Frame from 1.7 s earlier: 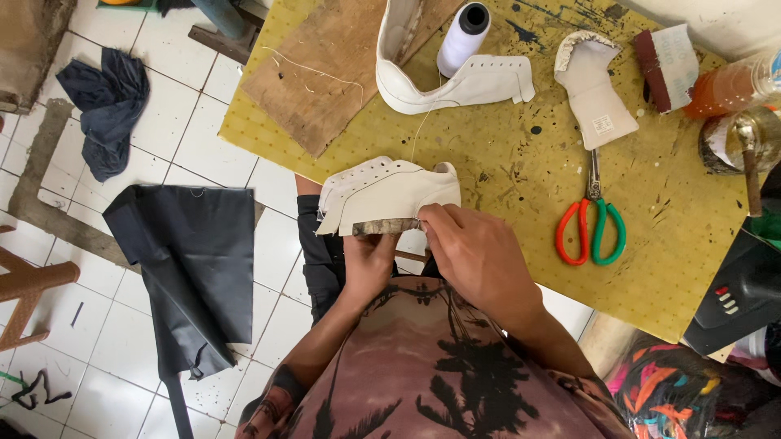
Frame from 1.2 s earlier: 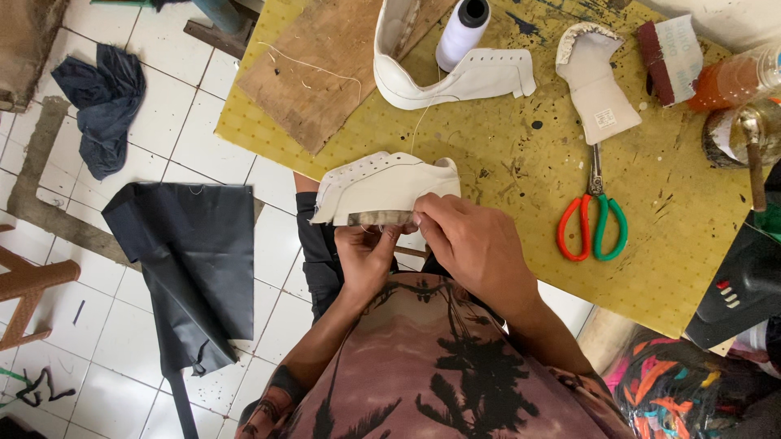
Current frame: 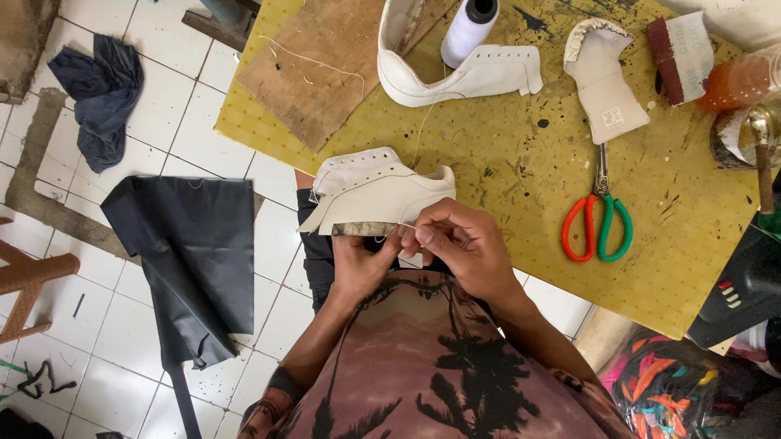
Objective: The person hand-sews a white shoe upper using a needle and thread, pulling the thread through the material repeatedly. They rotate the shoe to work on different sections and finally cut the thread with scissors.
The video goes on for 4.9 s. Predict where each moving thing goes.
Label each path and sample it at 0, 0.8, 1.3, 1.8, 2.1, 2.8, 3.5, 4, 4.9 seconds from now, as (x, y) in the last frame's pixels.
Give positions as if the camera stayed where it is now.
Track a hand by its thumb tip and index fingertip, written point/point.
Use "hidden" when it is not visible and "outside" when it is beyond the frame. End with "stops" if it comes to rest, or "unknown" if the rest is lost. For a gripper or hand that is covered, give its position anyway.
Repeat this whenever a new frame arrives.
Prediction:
white shoe upper with patterned edge strip: (378, 193) (378, 189) (389, 196) (391, 200) (392, 203) (379, 199) stops
white sewing thread: (405, 227) (400, 231) hidden hidden hidden (402, 226) hidden hidden (427, 224)
left hand: (408, 223)/(402, 236) (400, 227)/(380, 263) (406, 230)/(392, 254) (412, 239)/(405, 256) (409, 248)/(408, 255) (379, 236)/(359, 264) (385, 246)/(378, 260) (356, 228)/(376, 205) (364, 240)/(377, 219)
right hand: (418, 237)/(416, 243) (410, 266)/(397, 255) (434, 232)/(425, 221) (429, 235)/(428, 222) (431, 230)/(426, 229) (414, 230)/(409, 230) (413, 238)/(409, 246) (418, 236)/(417, 242) (437, 229)/(433, 219)

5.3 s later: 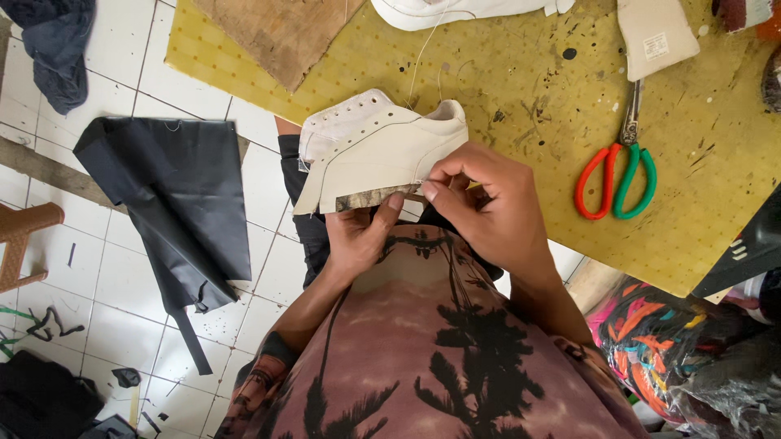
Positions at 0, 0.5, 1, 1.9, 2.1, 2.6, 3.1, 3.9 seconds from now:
left hand: (370, 196)/(374, 170) (390, 192)/(383, 168) (400, 197)/(383, 167) (403, 190)/(394, 163) (402, 189)/(395, 165) (404, 189)/(396, 172) (404, 191)/(396, 181) (410, 194)/(403, 195)
right hand: (427, 183)/(427, 187) (416, 188)/(421, 181) (433, 188)/(442, 190) (441, 177)/(431, 180) (438, 175)/(430, 176) (434, 180)/(424, 176) (442, 172)/(434, 177) (432, 179)/(427, 178)

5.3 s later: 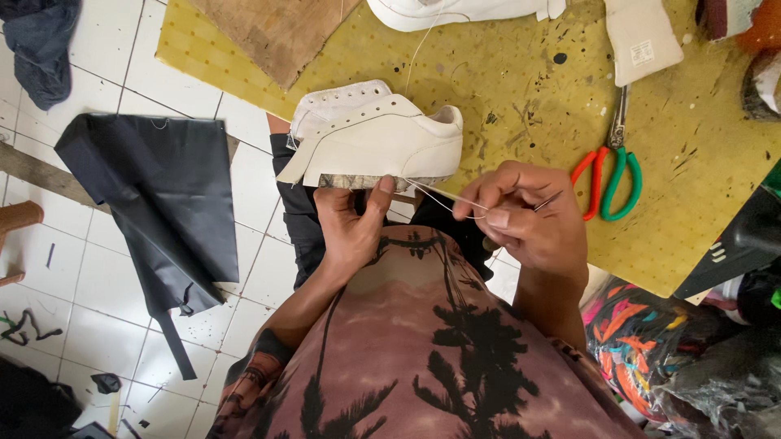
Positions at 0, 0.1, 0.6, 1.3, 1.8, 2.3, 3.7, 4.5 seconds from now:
white shoe upper with patterned edge strip: (373, 138) (373, 137) (370, 141) (363, 137) (365, 143) (370, 141) (361, 141) (371, 158)
wooden-handled sewing awl: (542, 205) hidden hidden hidden hidden hidden hidden (462, 218)
white sewing thread: (447, 199) (437, 199) (471, 211) hidden hidden hidden hidden hidden
left hand: (388, 180)/(378, 225) (390, 178)/(379, 226) (392, 184)/(377, 224) (394, 175)/(382, 220) (394, 194)/(384, 211) (394, 195)/(376, 223) (398, 183)/(396, 201) (404, 200)/(391, 171)
right hand: (486, 222)/(483, 218) (481, 234)/(476, 231) (538, 238)/(525, 246) (413, 195)/(400, 197) (414, 203)/(407, 201) (406, 194)/(395, 195) (418, 202)/(398, 193) (437, 208)/(424, 213)

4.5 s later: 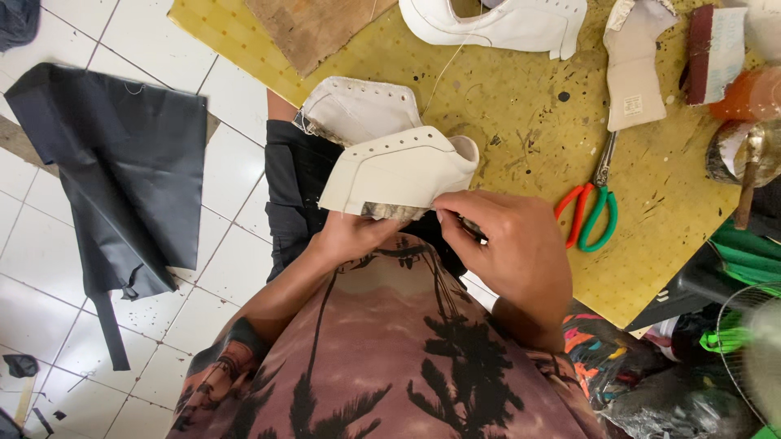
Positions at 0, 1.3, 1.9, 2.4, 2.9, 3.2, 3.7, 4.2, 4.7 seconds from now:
white sewing thread: hidden hidden hidden hidden (462, 200) (455, 198) (422, 218) (441, 196) (436, 196)
left hand: (413, 203)/(406, 172) (403, 205)/(410, 177) (424, 195)/(415, 210) (404, 207)/(416, 197) (433, 201)/(439, 180) (407, 202)/(416, 199) (435, 205)/(420, 196) (425, 201)/(427, 181) (419, 196)/(422, 170)
right hand: (447, 215)/(434, 217) (453, 207)/(449, 208) (451, 196)/(450, 201) (449, 193)/(437, 197) (489, 209)/(480, 216) (461, 202)/(455, 210) (430, 272)/(416, 225) (433, 223)/(459, 157) (434, 189)/(438, 150)

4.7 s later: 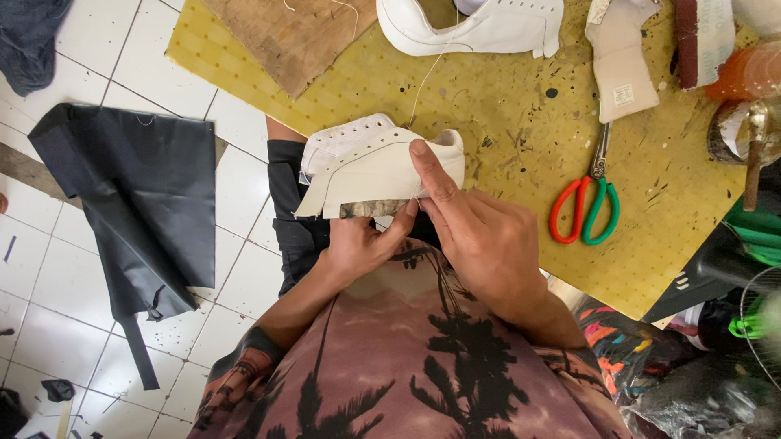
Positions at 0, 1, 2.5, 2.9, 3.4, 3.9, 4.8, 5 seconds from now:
white shoe upper with patterned edge strip: (376, 168) (362, 168) (376, 166) (383, 160) (373, 159) (373, 160) (374, 152) (374, 152)
wooden-handled sewing awl: hidden (457, 230) (467, 207) (457, 215) (463, 213) (486, 202) (522, 192) (528, 187)
white sewing thread: (429, 203) (417, 204) hidden (428, 209) (428, 205) (428, 202) (444, 185) (440, 190)
left hand: (412, 205)/(414, 180) (347, 191)/(352, 177) (398, 222)/(396, 195) (398, 218)/(405, 198) (405, 206)/(397, 186) (401, 206)/(394, 188) (392, 204)/(391, 194) (389, 204)/(389, 192)
right hand: (425, 197)/(423, 160) (426, 207)/(440, 195) (413, 233)/(422, 127) (425, 226)/(415, 151) (425, 215)/(449, 144) (445, 199)/(482, 122) (480, 176)/(499, 124) (486, 171)/(511, 110)

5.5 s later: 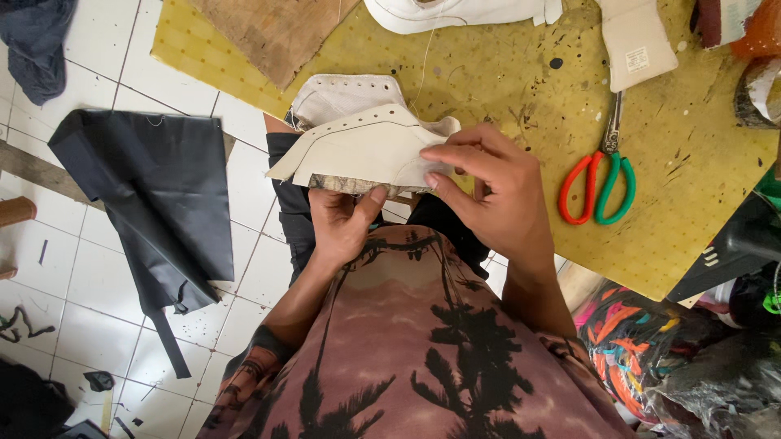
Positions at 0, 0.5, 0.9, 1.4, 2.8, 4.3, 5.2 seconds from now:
white sewing thread: (420, 179) (411, 182) (404, 185) (421, 180) (441, 184) (437, 160) (432, 162)
left hand: (381, 192)/(376, 174) (385, 199)/(378, 176) (400, 177)/(376, 220) (397, 180)/(375, 221) (385, 182)/(375, 210) (359, 192)/(363, 180) (378, 182)/(376, 170)
right hand: (427, 177)/(425, 158) (421, 174)/(417, 178) (418, 187)/(421, 191) (447, 174)/(448, 188) (469, 183)/(479, 194) (472, 132)/(488, 154) (488, 115)/(493, 146)

